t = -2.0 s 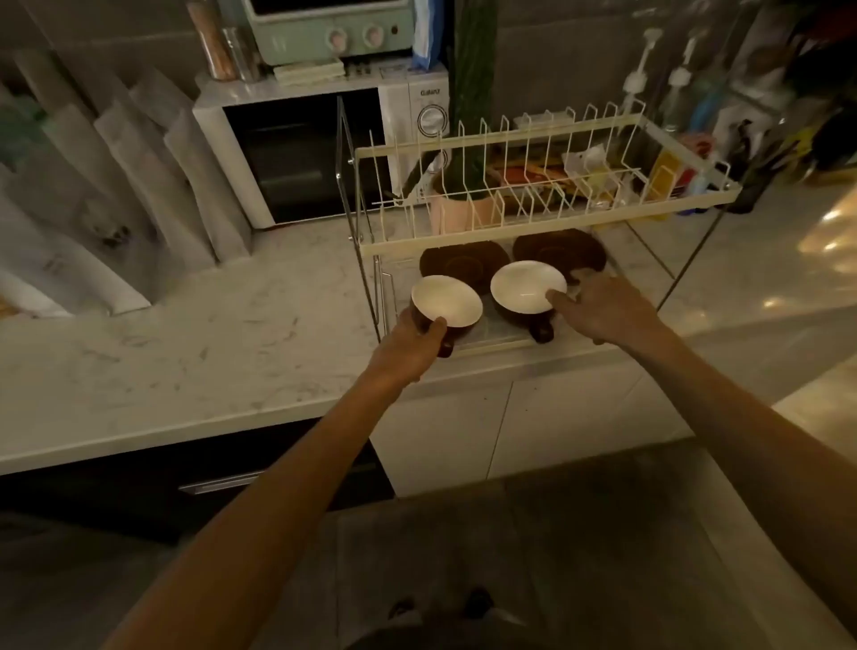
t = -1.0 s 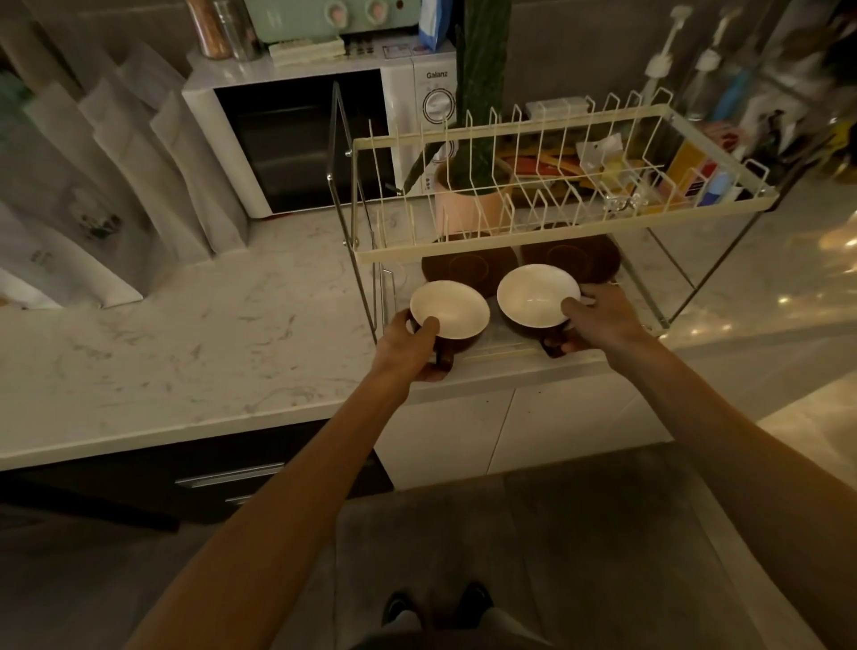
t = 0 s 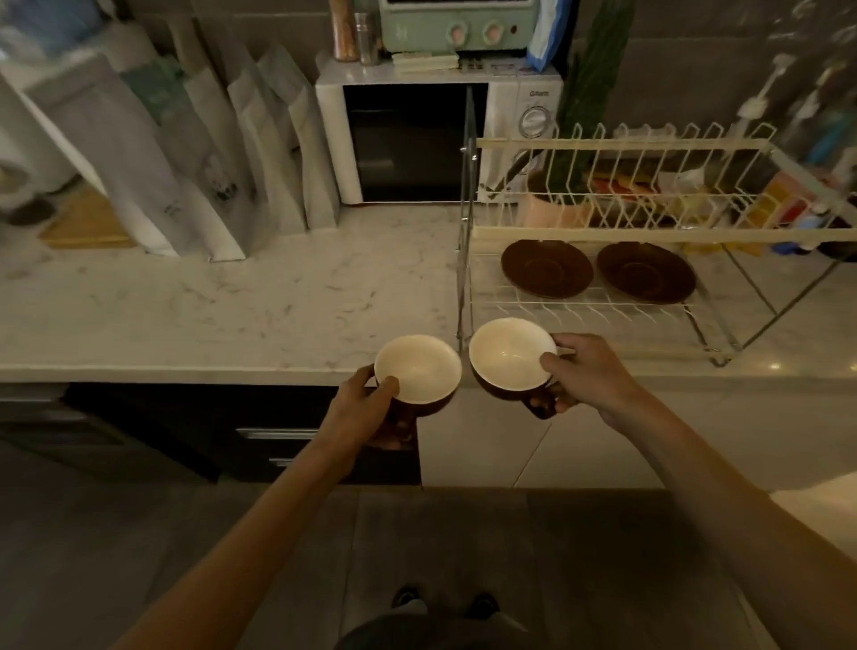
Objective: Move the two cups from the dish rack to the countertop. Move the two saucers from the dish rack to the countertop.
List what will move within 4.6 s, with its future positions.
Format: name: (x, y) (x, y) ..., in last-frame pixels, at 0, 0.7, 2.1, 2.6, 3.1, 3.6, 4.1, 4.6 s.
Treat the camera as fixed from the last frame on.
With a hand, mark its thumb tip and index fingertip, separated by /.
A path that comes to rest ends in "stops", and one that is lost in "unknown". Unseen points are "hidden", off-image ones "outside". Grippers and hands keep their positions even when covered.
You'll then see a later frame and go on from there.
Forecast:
brown cup with white interior: (418, 377) (274, 343) (189, 293) stops
brown cup with white interior: (512, 360) (375, 334) (260, 269) stops
left hand: (394, 376)/(384, 361) (253, 353)/(247, 346) (172, 301)/(167, 304) (173, 299)/(167, 303) (175, 286)/(152, 281) (315, 329)/(314, 304) (456, 388)/(460, 361) (555, 302)/(538, 282)
right hand: (545, 361)/(537, 337) (399, 327)/(400, 313) (276, 270)/(280, 267) (269, 265)/(276, 263) (271, 258)/(283, 271) (340, 324)/(341, 305) (491, 369)/(478, 337) (578, 297)/(584, 283)

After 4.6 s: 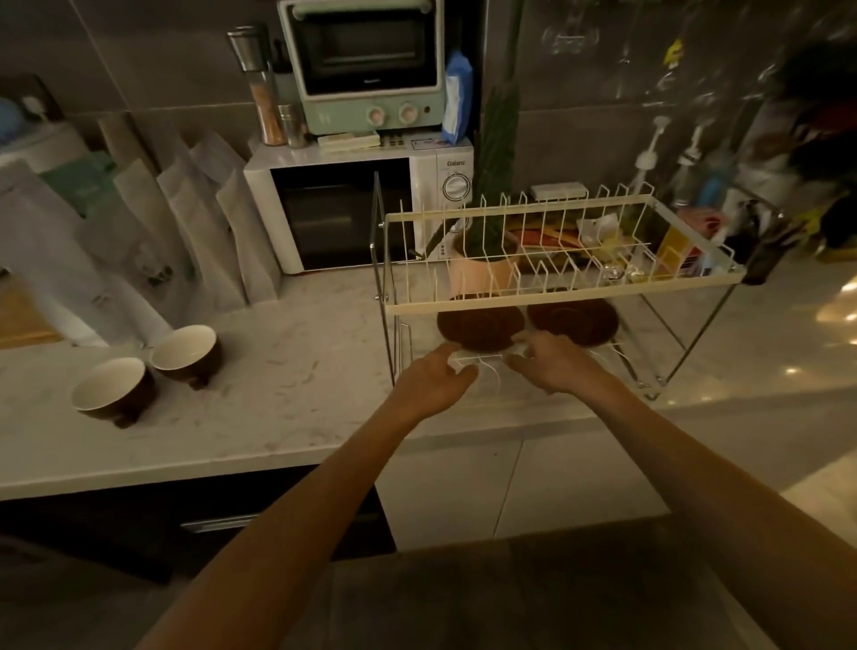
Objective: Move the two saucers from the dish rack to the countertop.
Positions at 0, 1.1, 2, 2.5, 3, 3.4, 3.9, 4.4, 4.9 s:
brown saucer: (481, 324) hidden (483, 352) (483, 400) (402, 457) (317, 445) (293, 386) (293, 362) (297, 355)

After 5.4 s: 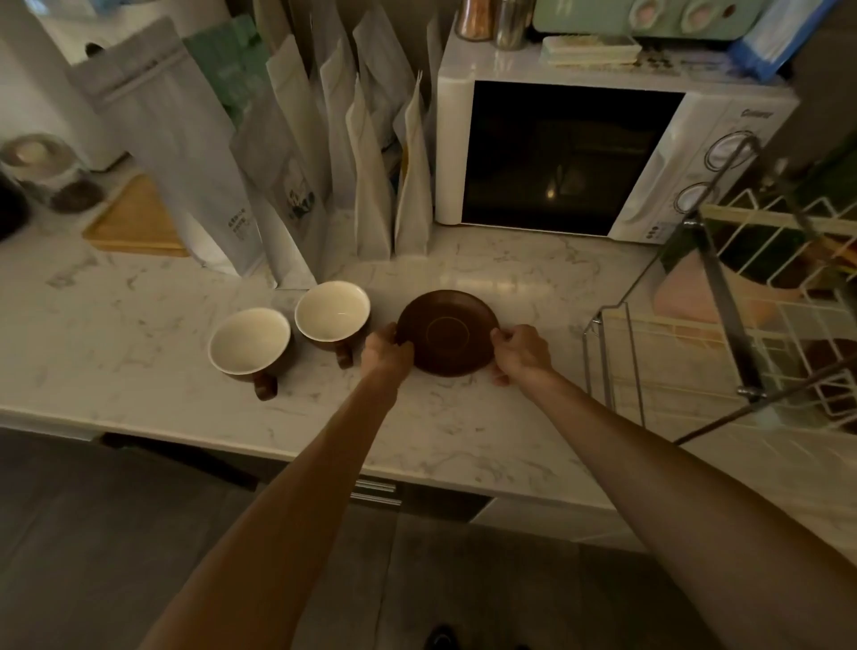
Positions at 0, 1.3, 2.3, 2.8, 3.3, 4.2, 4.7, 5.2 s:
brown saucer: (830, 378) (830, 378) (830, 378) (849, 396) outside (758, 562) (584, 586) (484, 471)
left hand: (406, 345)/(406, 328) (734, 646)/(709, 552) unknown
right hand: (497, 328)/(496, 339) (756, 592)/(728, 515) unknown

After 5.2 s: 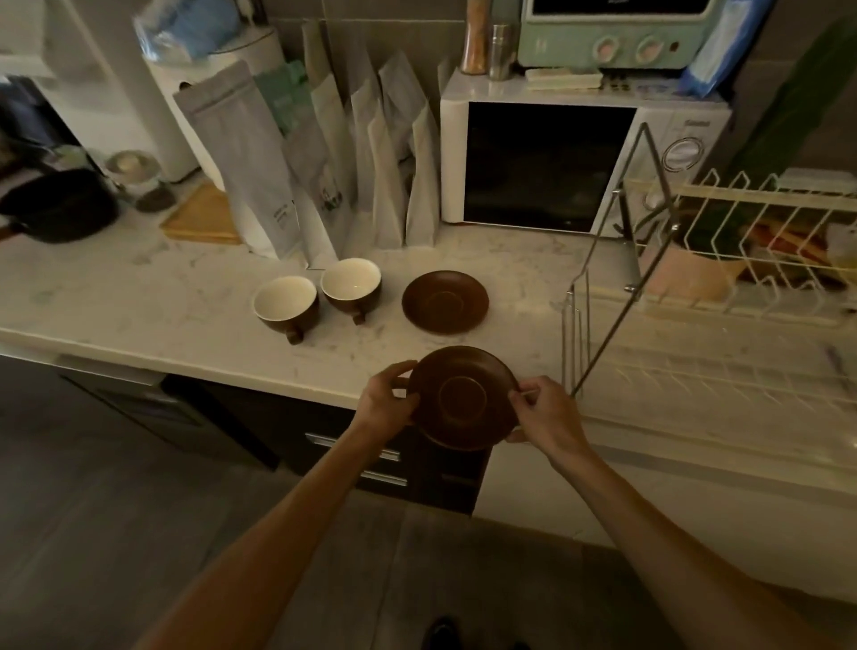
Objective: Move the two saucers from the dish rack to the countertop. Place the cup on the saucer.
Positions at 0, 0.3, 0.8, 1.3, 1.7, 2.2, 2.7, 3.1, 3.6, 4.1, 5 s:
brown cup with white interior: (351, 287) (351, 287) (351, 287) (351, 287) (351, 287) (353, 284) (371, 266) (425, 271) (446, 284) stops
brown saucer: (463, 397) (465, 386) (465, 379) (465, 389) stops
left hand: (417, 396)/(416, 359) (421, 385)/(418, 354) (424, 378)/(421, 349) (360, 315)/(349, 313) (331, 291)/(333, 296) (342, 298)/(338, 300) (361, 277)/(351, 275) (411, 283)/(402, 279) (433, 298)/(433, 296) (433, 299)/(431, 294) (302, 287)/(291, 279)
right hand: (512, 391)/(514, 390) (509, 374)/(509, 375) (509, 367)/(512, 364) (453, 292)/(467, 281) (375, 264)/(388, 270) (373, 278)/(377, 279) (396, 265)/(398, 266) (449, 274)/(451, 273) (472, 288)/(470, 289) (471, 287)/(468, 288) (365, 270)/(374, 256)

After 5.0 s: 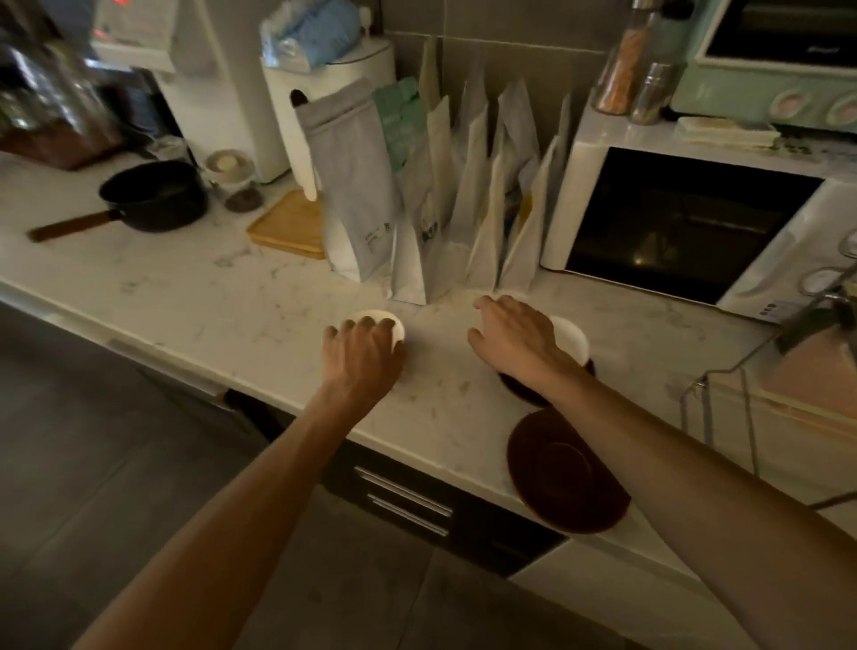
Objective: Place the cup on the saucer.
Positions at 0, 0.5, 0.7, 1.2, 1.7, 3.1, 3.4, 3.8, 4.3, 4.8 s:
brown cup with white interior: (379, 328) (379, 328) (379, 328) (383, 345) (448, 375) (578, 460) (574, 458) (573, 457) (574, 459) (578, 501)
brown saucer: (566, 470) (566, 470) (566, 470) (566, 470) (566, 470) (566, 470) (566, 470) (566, 470) (563, 483) (565, 523)
left hand: (401, 337)/(387, 323) (335, 339)/(316, 321) (347, 332)/(324, 317) (362, 341)/(350, 322) (426, 373)/(408, 344) (560, 454)/(544, 421) (552, 453)/(539, 422) (541, 438)/(522, 423) (545, 446)/(536, 431) (547, 492)/(534, 468)
right hand: (472, 328)/(481, 310) (385, 328)/(400, 317) (390, 331)/(398, 316) (408, 344)/(407, 316) (481, 376)/(477, 340) (616, 469)/(611, 431) (611, 471)/(607, 431) (624, 447)/(626, 436) (618, 451)/(612, 434) (626, 493)/(615, 472)

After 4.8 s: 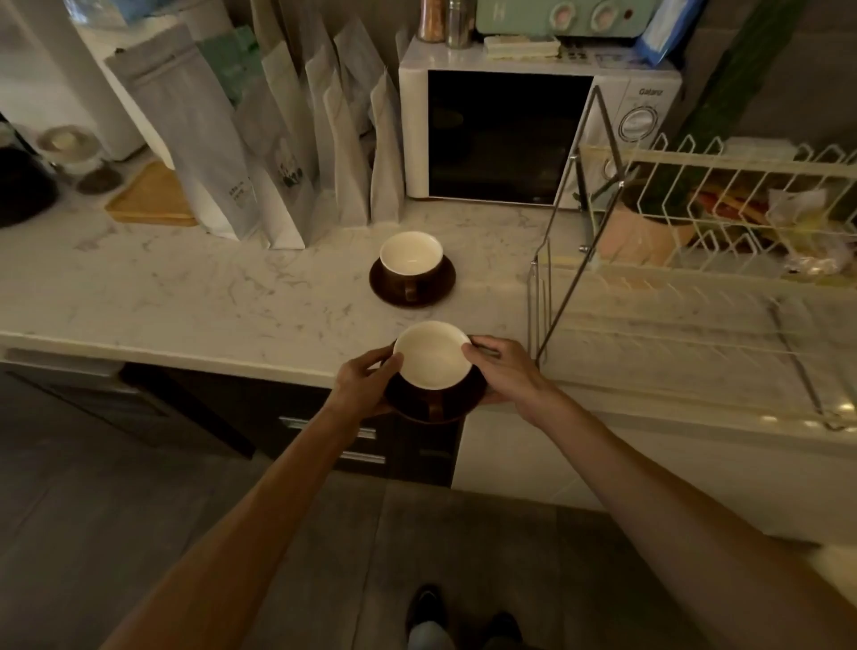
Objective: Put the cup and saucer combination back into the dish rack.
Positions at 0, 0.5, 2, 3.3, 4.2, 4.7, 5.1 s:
brown cup with white interior: (433, 362) (496, 414) (768, 328) (763, 315) (763, 315) (763, 315) hidden
brown saucer: (435, 389) (493, 440) (744, 355) (739, 330) stops
left hand: (402, 358)/(398, 348) (462, 414)/(452, 394) (757, 311)/(735, 308) (737, 324)/(713, 316) (396, 354)/(384, 318) (357, 258)/(342, 242) (372, 236)/(365, 252)
right hand: (463, 344)/(461, 335) (537, 397)/(527, 383) (826, 309)/(807, 309) (784, 304)/(783, 298) (463, 321)/(462, 296) (432, 224)/(451, 218) (435, 228)/(444, 246)

